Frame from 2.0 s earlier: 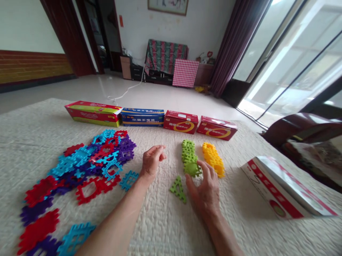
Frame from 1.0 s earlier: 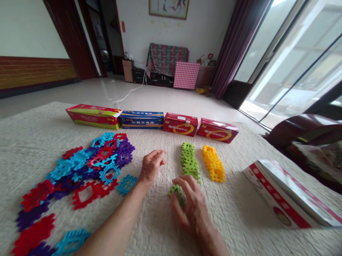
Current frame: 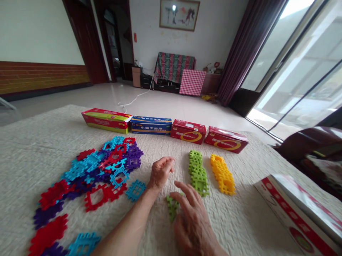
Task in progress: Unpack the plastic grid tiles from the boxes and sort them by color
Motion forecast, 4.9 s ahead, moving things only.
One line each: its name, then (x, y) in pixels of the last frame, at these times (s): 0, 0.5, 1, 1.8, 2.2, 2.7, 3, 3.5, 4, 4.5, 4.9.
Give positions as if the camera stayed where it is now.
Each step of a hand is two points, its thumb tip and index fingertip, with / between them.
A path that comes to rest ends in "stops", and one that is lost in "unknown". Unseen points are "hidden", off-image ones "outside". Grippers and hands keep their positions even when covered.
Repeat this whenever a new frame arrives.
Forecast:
green triangular tile: (172, 207) (174, 210) (202, 194) hidden hidden hidden (208, 201) stops
pile of red, blue and purple tiles: (97, 174) (97, 174) (97, 174) (97, 174) (97, 174) (97, 174) (97, 174) (110, 171) (119, 176) (126, 178) (128, 179)
light blue square tile: (136, 191) (136, 191) (136, 191) (136, 191) (136, 191) (136, 191) (136, 191) (135, 192) (146, 188) (151, 183) (151, 183)
left hand: (173, 160)/(175, 161) (173, 160)/(175, 161) (174, 160)/(175, 161) (175, 163)/(178, 163) (176, 172)/(181, 169) (132, 167)/(139, 162) (124, 141)/(131, 139) (101, 142)/(99, 139) (121, 161)/(122, 156) (127, 138)/(125, 135) (141, 149)/(142, 146)
right hand: (184, 223)/(169, 198) (183, 213)/(170, 200) (203, 198)/(201, 183) (191, 195)/(186, 188) (189, 196)/(184, 191) (188, 196)/(183, 192) (141, 221)/(131, 214) (134, 197)/(136, 185) (144, 190)/(148, 178) (149, 187)/(153, 177) (149, 187)/(153, 176)

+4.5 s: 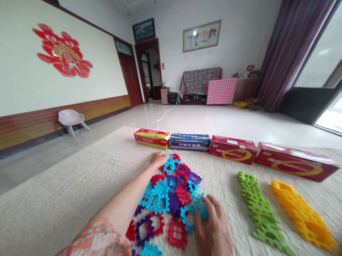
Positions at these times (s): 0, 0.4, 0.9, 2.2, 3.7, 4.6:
pile of red, blue and purple tiles: (169, 195) (172, 196) (163, 199) (173, 202) (179, 191) (179, 189)
left hand: (168, 155)/(165, 152) (183, 166)/(183, 163) (124, 181)/(127, 179) outside/(151, 218) (178, 222)/(176, 188) (185, 232)/(182, 195)

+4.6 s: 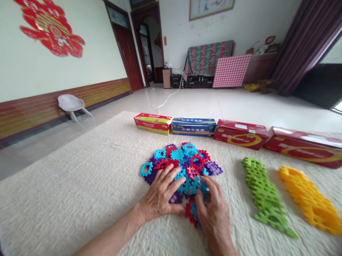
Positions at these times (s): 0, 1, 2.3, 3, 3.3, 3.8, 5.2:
pile of red, blue and purple tiles: (181, 173) (179, 170) (170, 168) stops
left hand: (185, 212)/(184, 179) (201, 178)/(201, 175) (198, 178)/(203, 179) (195, 176)/(200, 176) (194, 174)/(199, 175) (191, 172)/(197, 169) (195, 177)/(202, 175)
right hand: (200, 189)/(201, 179) (208, 192)/(203, 180) (205, 196)/(200, 184) (209, 195)/(205, 183) (214, 179)/(213, 167) (208, 176)/(203, 170) (211, 163)/(207, 154)

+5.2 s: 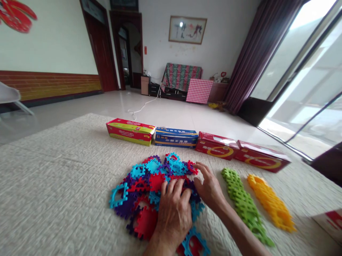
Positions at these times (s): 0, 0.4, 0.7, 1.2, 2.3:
red square frame tile: (192, 168) (195, 168) (203, 176) (205, 170) (207, 172)
left hand: (185, 198)/(191, 194) (184, 197)/(191, 192) (185, 197)/(191, 192) (185, 196)/(192, 192) (163, 178)/(172, 173)
right hand: (198, 178)/(193, 168) (202, 171)/(196, 165) (208, 176)/(204, 166) (208, 176)/(200, 167) (186, 185)/(180, 177)

